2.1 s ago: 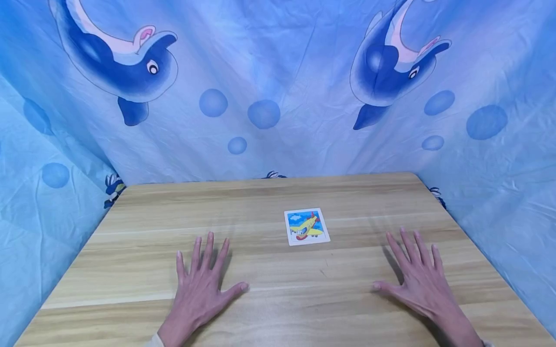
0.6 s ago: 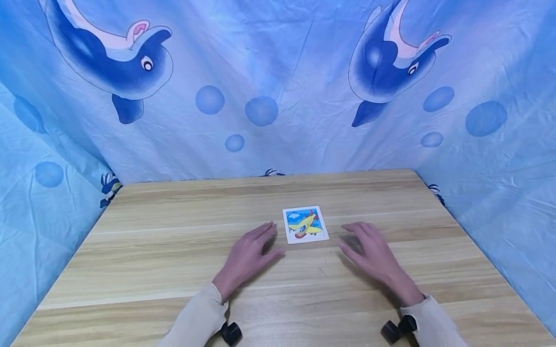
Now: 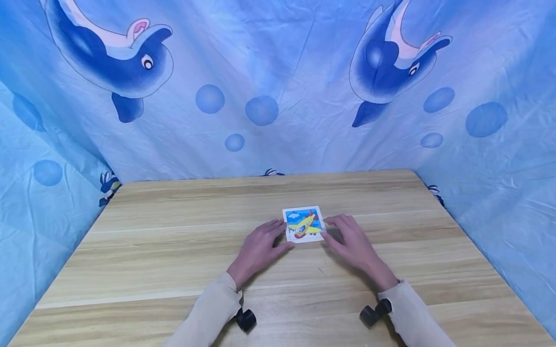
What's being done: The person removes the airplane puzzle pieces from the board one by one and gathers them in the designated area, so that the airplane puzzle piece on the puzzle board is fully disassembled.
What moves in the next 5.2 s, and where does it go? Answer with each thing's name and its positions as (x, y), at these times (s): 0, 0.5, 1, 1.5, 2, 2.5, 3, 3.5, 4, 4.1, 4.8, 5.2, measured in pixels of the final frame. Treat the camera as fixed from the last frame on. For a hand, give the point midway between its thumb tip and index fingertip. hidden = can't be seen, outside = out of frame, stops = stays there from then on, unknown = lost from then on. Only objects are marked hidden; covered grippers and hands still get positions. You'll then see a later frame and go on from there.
right hand: (320, 230) (311, 226) (297, 218) (287, 215) stops

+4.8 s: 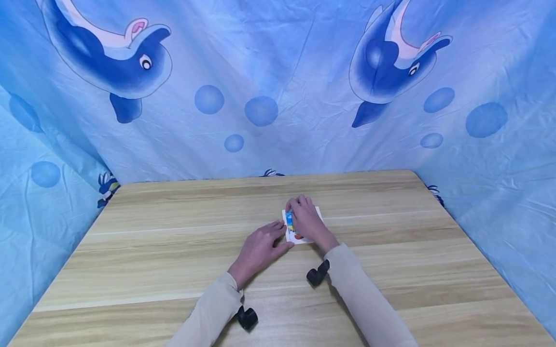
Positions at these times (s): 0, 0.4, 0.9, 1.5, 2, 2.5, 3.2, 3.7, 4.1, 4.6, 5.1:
blue puzzle piece with white cloud: (289, 216) (289, 216) (290, 216) (293, 215) (291, 217) (289, 216) (323, 214) (348, 217) (353, 219) stops
right hand: (285, 213) (285, 212) (285, 209) (287, 214) (287, 216) (287, 213) (324, 211) (348, 214) (354, 215) (354, 216) (350, 211)

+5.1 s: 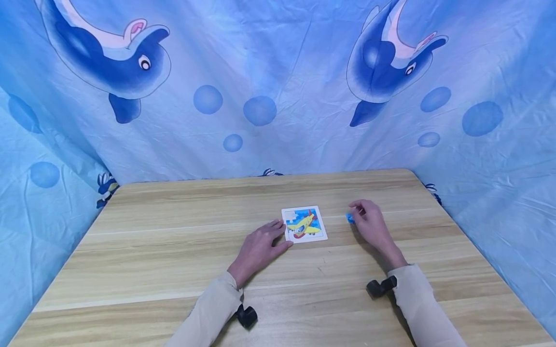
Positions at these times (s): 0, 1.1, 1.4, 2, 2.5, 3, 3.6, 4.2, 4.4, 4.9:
right hand: (348, 210) (297, 214) (297, 212) (296, 212) (295, 211) (294, 216) (297, 211) stops

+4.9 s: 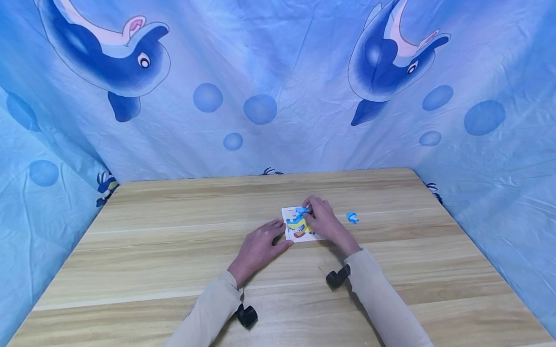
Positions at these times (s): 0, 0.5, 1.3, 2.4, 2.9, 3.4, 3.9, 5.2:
blue sky puzzle piece: (303, 211) (301, 212) (318, 210) (359, 217) (375, 219) stops
right hand: (298, 212) (298, 209) (318, 209) (362, 213) (380, 214) (377, 213) (377, 214) (333, 215)

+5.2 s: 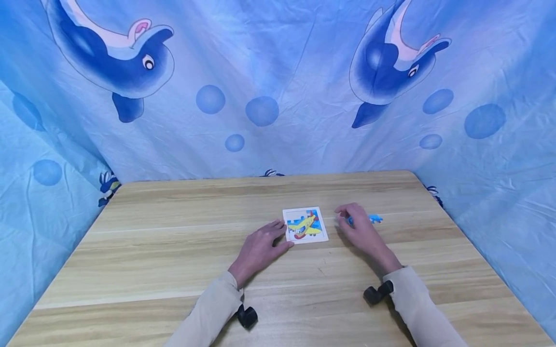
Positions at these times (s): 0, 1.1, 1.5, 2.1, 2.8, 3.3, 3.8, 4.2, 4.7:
right hand: (334, 216) (307, 213) (307, 212) (306, 211) (309, 212) stops

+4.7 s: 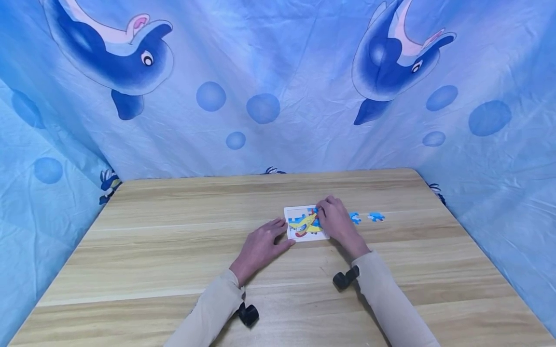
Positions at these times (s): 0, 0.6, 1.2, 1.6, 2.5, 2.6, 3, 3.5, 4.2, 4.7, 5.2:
puzzle piece with red and yellow airplane tail: (314, 213) (314, 212) (313, 211) (320, 210) (367, 214) (372, 215) (389, 216) (398, 217) (396, 216) stops
right hand: (313, 210) (315, 208) (313, 208) (322, 207) (369, 211) (375, 211) (394, 213) (404, 213) (400, 213) (400, 213) (393, 207)

